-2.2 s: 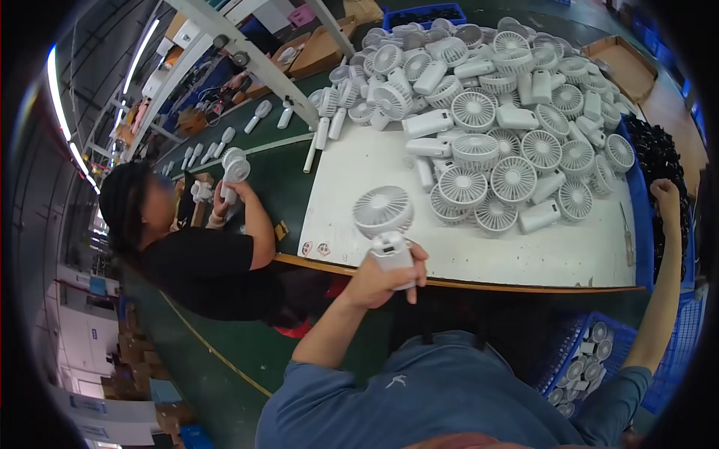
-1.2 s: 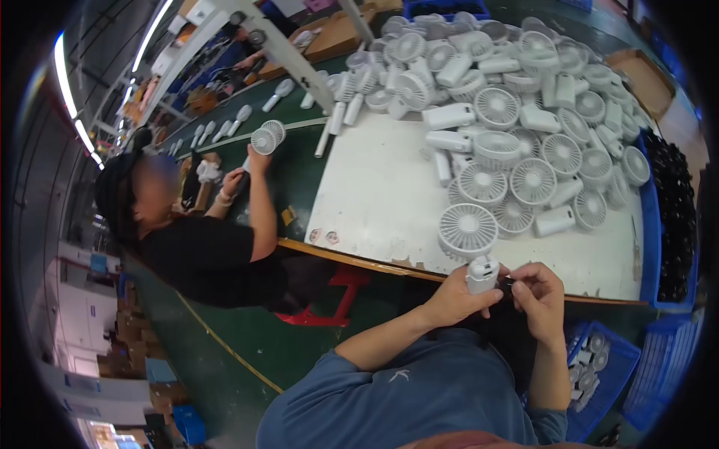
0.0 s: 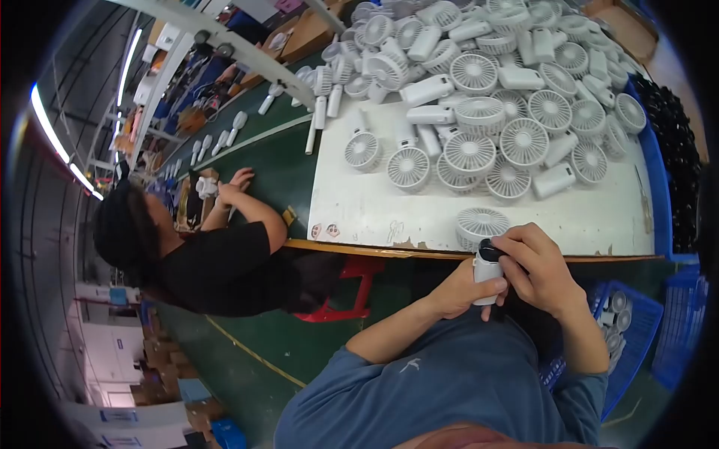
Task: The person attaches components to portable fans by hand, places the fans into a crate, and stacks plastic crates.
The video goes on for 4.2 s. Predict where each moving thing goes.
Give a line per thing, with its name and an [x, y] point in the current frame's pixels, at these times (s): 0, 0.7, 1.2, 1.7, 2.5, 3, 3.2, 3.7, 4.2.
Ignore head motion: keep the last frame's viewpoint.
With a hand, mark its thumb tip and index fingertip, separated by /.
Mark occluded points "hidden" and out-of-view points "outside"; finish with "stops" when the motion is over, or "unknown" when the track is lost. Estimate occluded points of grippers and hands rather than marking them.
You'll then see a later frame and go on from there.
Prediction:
white handheld fan: [484, 253] [484, 248] [515, 249] [573, 286] [612, 310] [616, 303] [613, 303] [590, 296] hidden
small black plastic clip: [490, 251] [486, 250] [509, 272] hidden hidden hidden hidden hidden hidden
blue plastic crate of fans: [612, 337] [612, 337] [612, 337] [612, 337] [612, 337] [625, 349] [622, 351] [611, 343] [596, 340]
left hand: [502, 278]/[510, 272] [467, 237]/[510, 248] [522, 286]/[507, 222] [537, 302]/[544, 284] [533, 314]/[537, 296] [520, 303]/[519, 287] [515, 303]/[517, 287] [489, 282]/[490, 262] [378, 179]/[352, 158]
right hand: [508, 259]/[500, 241] [490, 269]/[488, 235] [489, 284]/[502, 243] [571, 301]/[565, 269] [596, 320]/[607, 324] [591, 323]/[593, 323] [586, 326]/[587, 326] [559, 333]/[565, 330] [572, 316]/[576, 313]

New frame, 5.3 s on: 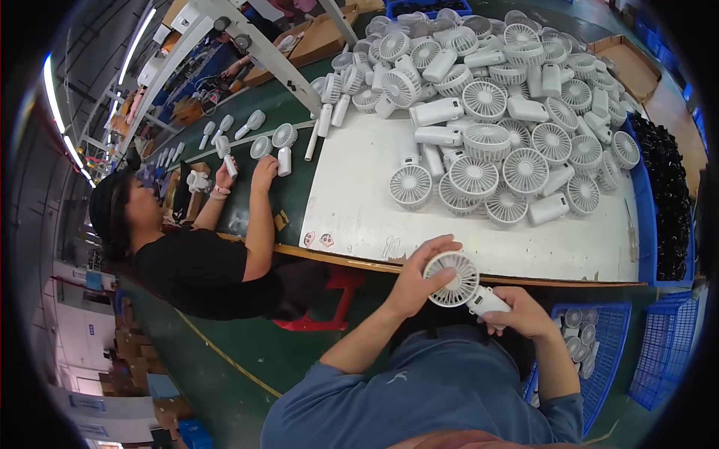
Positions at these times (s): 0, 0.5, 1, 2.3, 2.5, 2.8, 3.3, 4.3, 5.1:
white handheld fan: [465, 287] [477, 275] [450, 262] [446, 257] [445, 259] [449, 255] [463, 263] [479, 273] [474, 268]
small black plastic clip: hidden hidden hidden hidden hidden [657, 189] [504, 276] [485, 273] [472, 265]
left hand: [453, 273]/[450, 239] [482, 314]/[508, 275] [468, 312]/[475, 298] [470, 296]/[472, 283] [469, 296]/[471, 283] [474, 294]/[477, 281] [495, 287]/[495, 270] [495, 300]/[501, 297] [466, 264]/[496, 286]
right hand: [485, 321]/[480, 307] [475, 318]/[478, 293] [662, 212]/[663, 204] [662, 203]/[662, 204] [665, 193]/[663, 196] [664, 183]/[660, 181] [513, 273]/[516, 261] [498, 285]/[498, 267] [487, 278]/[480, 256]

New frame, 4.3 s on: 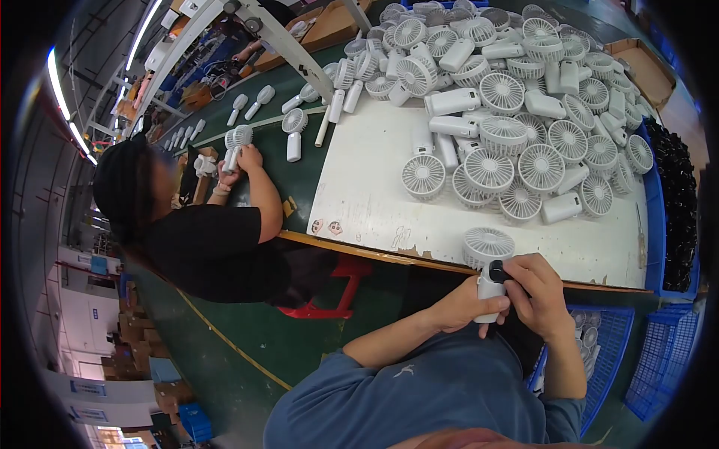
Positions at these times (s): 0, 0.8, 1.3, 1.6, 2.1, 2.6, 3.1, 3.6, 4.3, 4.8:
white handheld fan: [490, 269] [482, 263] [481, 264] [481, 263] [482, 264] [484, 264] [523, 268] [574, 280] [575, 357] hidden
small black plastic clip: [498, 271] [485, 261] [486, 265] [487, 268] [489, 272] [486, 271] [526, 280] hidden hidden hidden
left hand: [505, 298]/[511, 295] [478, 260]/[508, 284] [473, 252]/[509, 275] [474, 253]/[511, 268] [472, 261]/[506, 277] [477, 258]/[510, 268] [509, 293]/[500, 231] [529, 306]/[535, 299] [495, 266]/[499, 252] [444, 209]/[420, 178]
right hand: [510, 283]/[511, 265] [499, 275]/[493, 252] [494, 278]/[489, 252] [485, 284]/[488, 252] [496, 278]/[493, 257] [482, 287]/[489, 255] [511, 292]/[499, 268] [586, 292]/[555, 263] [565, 364]/[572, 367] [564, 340]/[564, 340]

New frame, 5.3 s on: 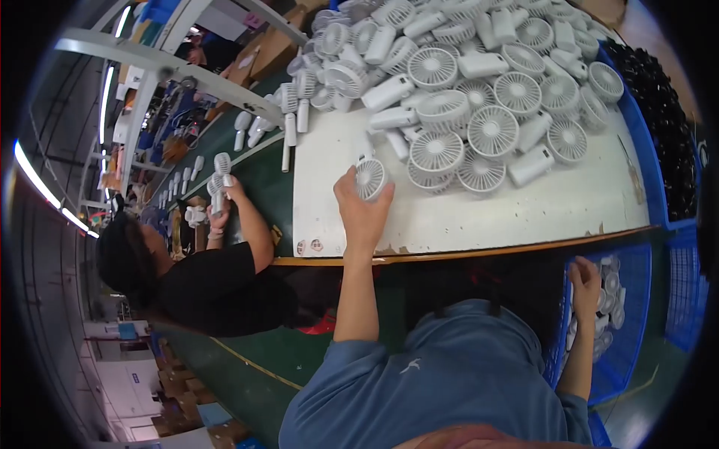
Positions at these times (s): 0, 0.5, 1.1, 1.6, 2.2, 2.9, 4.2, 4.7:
white handheld fan: [367, 171] [434, 263] [484, 269] [467, 249] [435, 229] [457, 224] [524, 244] [628, 302]
small black plastic clip: hidden hidden hidden hidden hidden [493, 239] [524, 264] hidden
left hand: [389, 187]/[350, 168] [424, 260]/[419, 232] [495, 256]/[489, 219] [492, 313]/[511, 281] [461, 283]/[465, 270] [487, 252]/[480, 233] [506, 289]/[480, 213] [523, 311]/[535, 290]
right hand: [574, 265]/[576, 257] [537, 272]/[528, 248] [506, 321]/[511, 302] [648, 172]/[645, 157] [656, 131]/[655, 126] [497, 244]/[487, 226] [506, 275]/[495, 249] [627, 305]/[618, 280]

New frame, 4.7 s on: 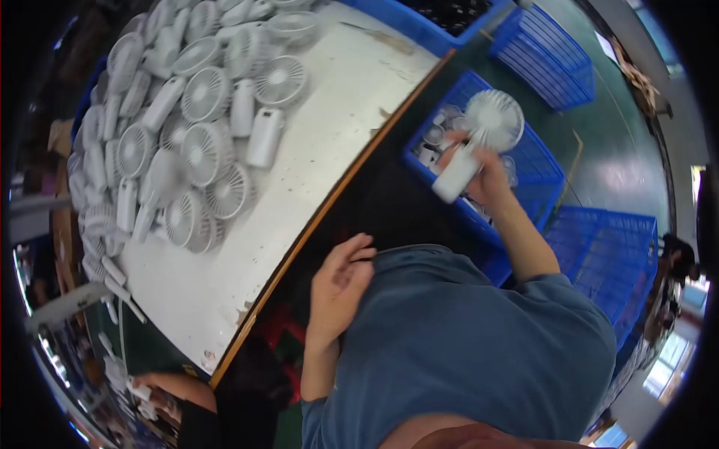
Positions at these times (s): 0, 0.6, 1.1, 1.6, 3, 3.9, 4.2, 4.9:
white handheld fan: [480, 143] [480, 158] hidden hidden hidden hidden hidden hidden
white handheld fan: [156, 191] [156, 191] [156, 191] [134, 261] [223, 281] stops
left hand: [369, 265]/[364, 236] [209, 277]/[182, 271] [186, 208]/[135, 208] [117, 303]/[107, 243] [265, 314]/[254, 293] [258, 295]/[249, 274] unknown
right hand: [478, 149]/[447, 136] [477, 166]/[480, 166] [369, 199]/[360, 187] [303, 252]/[276, 214] outside outside outside outside

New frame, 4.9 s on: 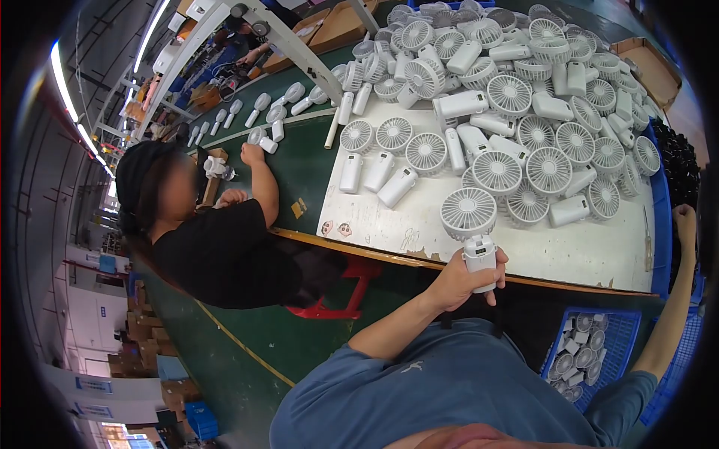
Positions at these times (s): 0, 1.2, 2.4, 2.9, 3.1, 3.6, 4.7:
white handheld fan: [474, 235] [467, 233] [487, 252] [488, 257] [491, 258] [568, 272] [607, 357]
small black plastic clip: hidden [687, 202] [494, 258] [493, 268] [494, 265] [559, 283] hidden
left hand: [499, 274]/[504, 258] [495, 272]/[499, 257] [484, 247]/[515, 259] [486, 260]/[509, 262] [484, 256]/[508, 259] [519, 287]/[523, 265] [517, 286]/[523, 269]
right hand: [677, 210]/[676, 214] [688, 203]/[691, 202] [497, 275]/[496, 247] [485, 292]/[504, 251] [488, 289]/[509, 243] [549, 286]/[541, 255] [601, 353]/[597, 351]

